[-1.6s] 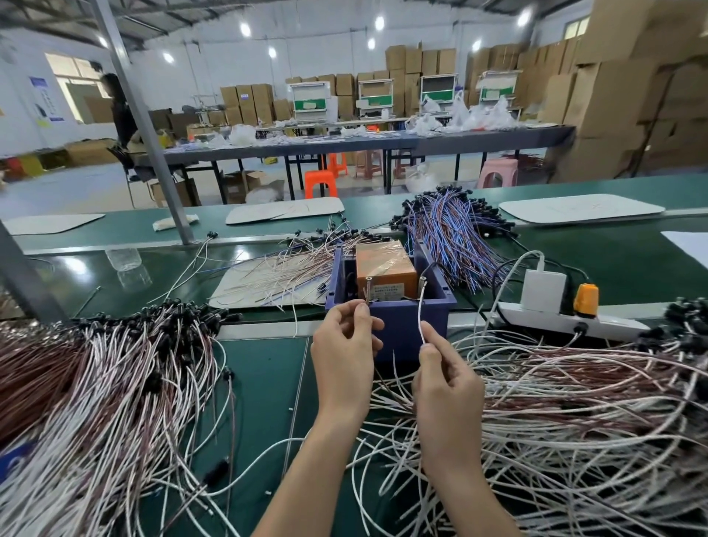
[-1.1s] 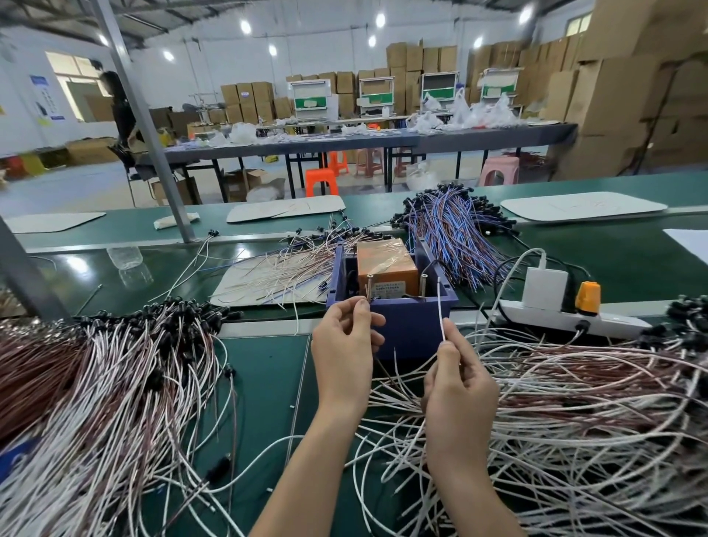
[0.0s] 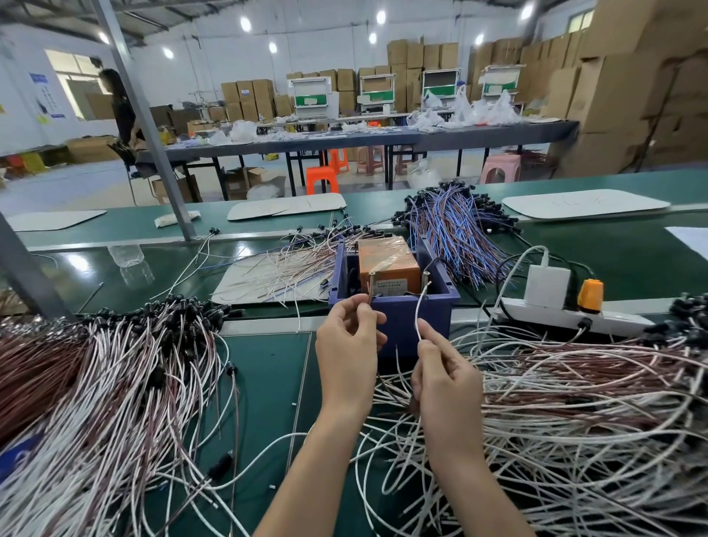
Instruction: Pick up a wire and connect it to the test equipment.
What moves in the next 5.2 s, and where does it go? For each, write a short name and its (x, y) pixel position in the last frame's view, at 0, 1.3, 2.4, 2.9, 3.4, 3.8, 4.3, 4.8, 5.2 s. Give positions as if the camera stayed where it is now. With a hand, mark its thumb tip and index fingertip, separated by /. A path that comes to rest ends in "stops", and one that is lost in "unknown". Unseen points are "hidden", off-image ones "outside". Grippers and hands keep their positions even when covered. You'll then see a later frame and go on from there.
white and brown wire with black lamp socket: (419, 332) (420, 333) (419, 334) (418, 334) (408, 369) (452, 361) (568, 381) (611, 356) hidden
left hand: (363, 303)/(371, 297) (363, 306)/(373, 296) (362, 305)/(372, 297) (362, 306)/(372, 297) (353, 309)/(360, 298) (325, 314)/(319, 285) (566, 439)/(556, 409) (606, 363)/(583, 365) (469, 366)/(462, 359)
right hand: (423, 341)/(417, 314) (422, 339)/(416, 314) (420, 339)/(414, 314) (420, 340)/(412, 314) (448, 322)/(413, 310) (592, 327)/(492, 294) outside/(654, 281) outside (489, 340)/(485, 295)

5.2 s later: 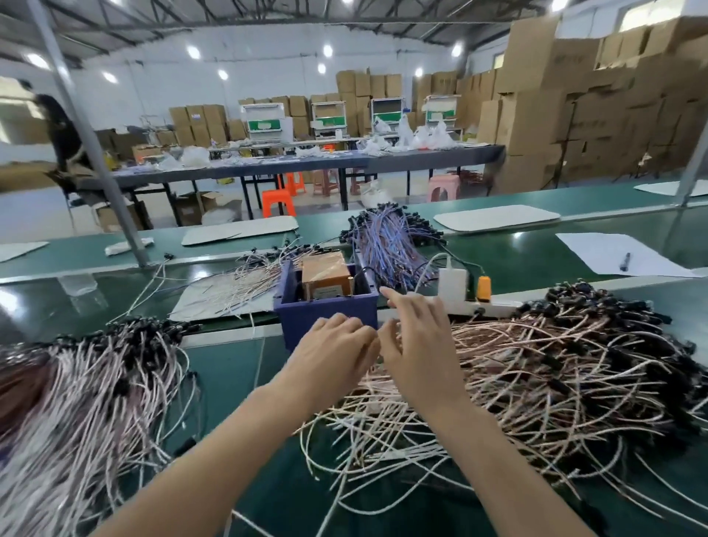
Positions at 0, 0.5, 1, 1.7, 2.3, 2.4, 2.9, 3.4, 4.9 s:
white and brown wire with black lamp socket: hidden (162, 361) (184, 345) (294, 341) (314, 346) (295, 344) (357, 360) (333, 349) (295, 381)
left hand: (376, 342)/(375, 339) (163, 366)/(151, 383) (202, 339)/(191, 363) (293, 334)/(303, 337) (313, 330)/(329, 331) (291, 328)/(307, 326) (358, 360)/(373, 365) (335, 353)/(349, 342) (275, 357)/(270, 332)
right hand: (386, 319)/(384, 288) (293, 393)/(283, 385) (301, 376)/(287, 370) (374, 295)/(351, 297) (312, 375)/(296, 369) (327, 367)/(309, 346) (354, 341)/(357, 312) (342, 347)/(322, 344) (361, 304)/(355, 306)

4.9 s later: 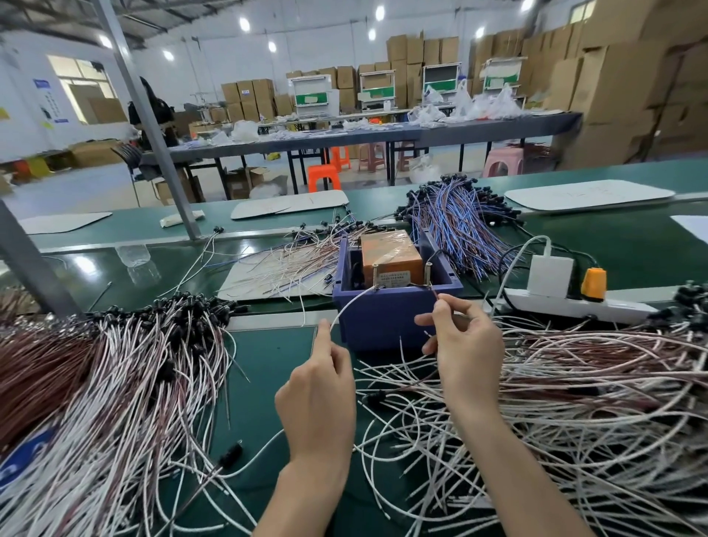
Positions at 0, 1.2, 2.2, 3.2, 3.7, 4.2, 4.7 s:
white and brown wire with black lamp socket: hidden hidden hidden (108, 321) (369, 406) (290, 454) (283, 381)
left hand: (335, 355)/(329, 324) (334, 334)/(346, 331) (357, 344)/(372, 347) (103, 316)/(119, 322) (372, 410)/(375, 394) (292, 462)/(275, 472) (104, 365)/(149, 343)
right hand: (444, 298)/(437, 300) (447, 303)/(435, 301) (444, 330)/(433, 315) (418, 333)/(403, 307) (480, 296)/(453, 290) (275, 463)/(268, 411) (349, 410)/(334, 408)

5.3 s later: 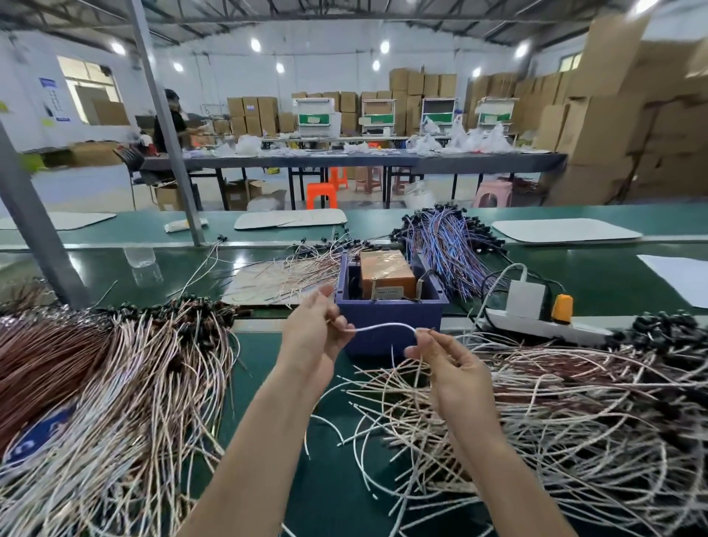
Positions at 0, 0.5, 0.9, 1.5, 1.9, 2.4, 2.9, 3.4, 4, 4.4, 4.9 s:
white and brown wire with black lamp socket: (387, 326) (396, 325) (392, 336) (389, 349) (382, 362) (370, 390) (371, 386) (374, 382) (392, 352) (390, 365) (391, 366)
left hand: (324, 298)/(334, 288) (353, 293)/(358, 295) (350, 300)/(361, 299) (347, 305)/(359, 304) (345, 306)/(358, 303) (345, 305)/(358, 304) (344, 306)/(356, 303) (345, 307)/(357, 304) (339, 305)/(353, 302) (344, 302)/(355, 301) (345, 302)/(356, 301)
right hand: (425, 331)/(415, 332) (441, 284)/(438, 290) (442, 296)/(435, 288) (441, 297)/(437, 302) (428, 315)/(422, 328) (377, 386)/(384, 382) (396, 386)/(394, 381) (403, 352)/(401, 356) (446, 311)/(440, 305) (435, 317)/(428, 319) (433, 318)/(430, 317)

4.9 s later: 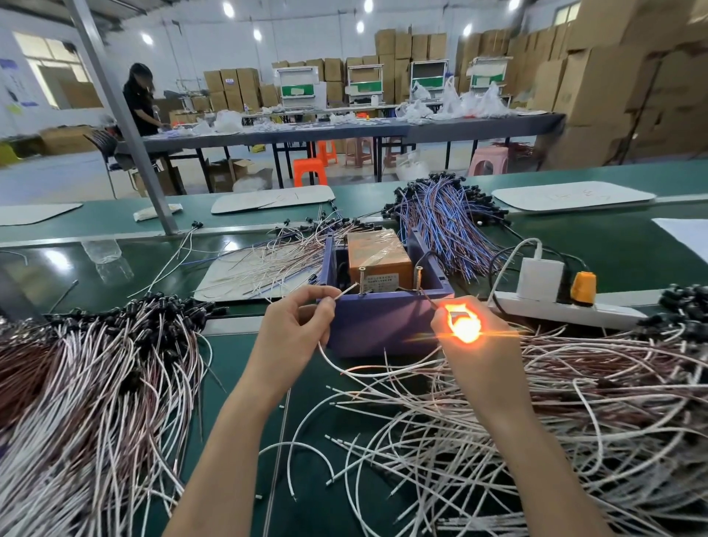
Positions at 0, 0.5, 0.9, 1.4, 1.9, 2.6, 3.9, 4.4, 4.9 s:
white and brown wire with black lamp socket: (387, 374) (395, 349) (459, 311) hidden hidden hidden hidden hidden hidden
white and brown wire with black lamp socket: hidden hidden hidden hidden hidden (148, 336) (374, 350) (347, 355) (379, 386)
left hand: (329, 299)/(342, 297) (291, 269)/(301, 259) (308, 293)/(313, 306) (343, 357)/(337, 401) (175, 377)/(159, 373) (152, 343)/(150, 331) (363, 373)/(350, 338) (354, 356)/(378, 371) (312, 344)/(330, 347)
right hand: (436, 313)/(432, 311) (502, 279)/(474, 279) outside/(672, 225) (610, 277)/(601, 243) (395, 417)/(390, 386) (405, 408)/(390, 392) (355, 372)/(332, 381) (357, 391)/(340, 420) (388, 372)/(388, 351)

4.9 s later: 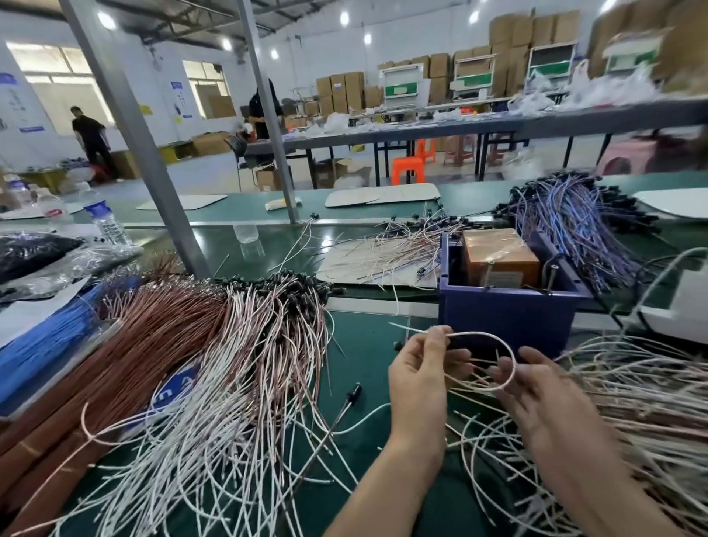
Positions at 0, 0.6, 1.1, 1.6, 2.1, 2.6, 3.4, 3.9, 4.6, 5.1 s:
white and brown wire with black lamp socket: (503, 379) (492, 415) (517, 417) (518, 404) (520, 407) (497, 384) (468, 334) (622, 385) hidden hidden
white and brown wire with black lamp socket: (329, 434) (329, 434) (329, 434) (329, 434) (329, 434) (329, 434) (329, 434) (329, 434) (328, 430) (506, 243)
left hand: (440, 329)/(456, 334) (438, 337)/(435, 308) (480, 377)/(480, 340) (514, 406)/(512, 359) (519, 407)/(521, 361) (493, 369)/(506, 363) (388, 319)/(417, 337) (449, 343)/(479, 382) (349, 404)/(329, 410) (487, 202)/(493, 215)
right hand: (513, 368)/(513, 348) (584, 339)/(569, 338) (589, 329)/(579, 323) (571, 331)/(563, 317) (566, 333)/(555, 316) (535, 354)/(508, 350) (540, 320)/(519, 330) outside (519, 416)/(508, 380) (544, 274)/(445, 296)

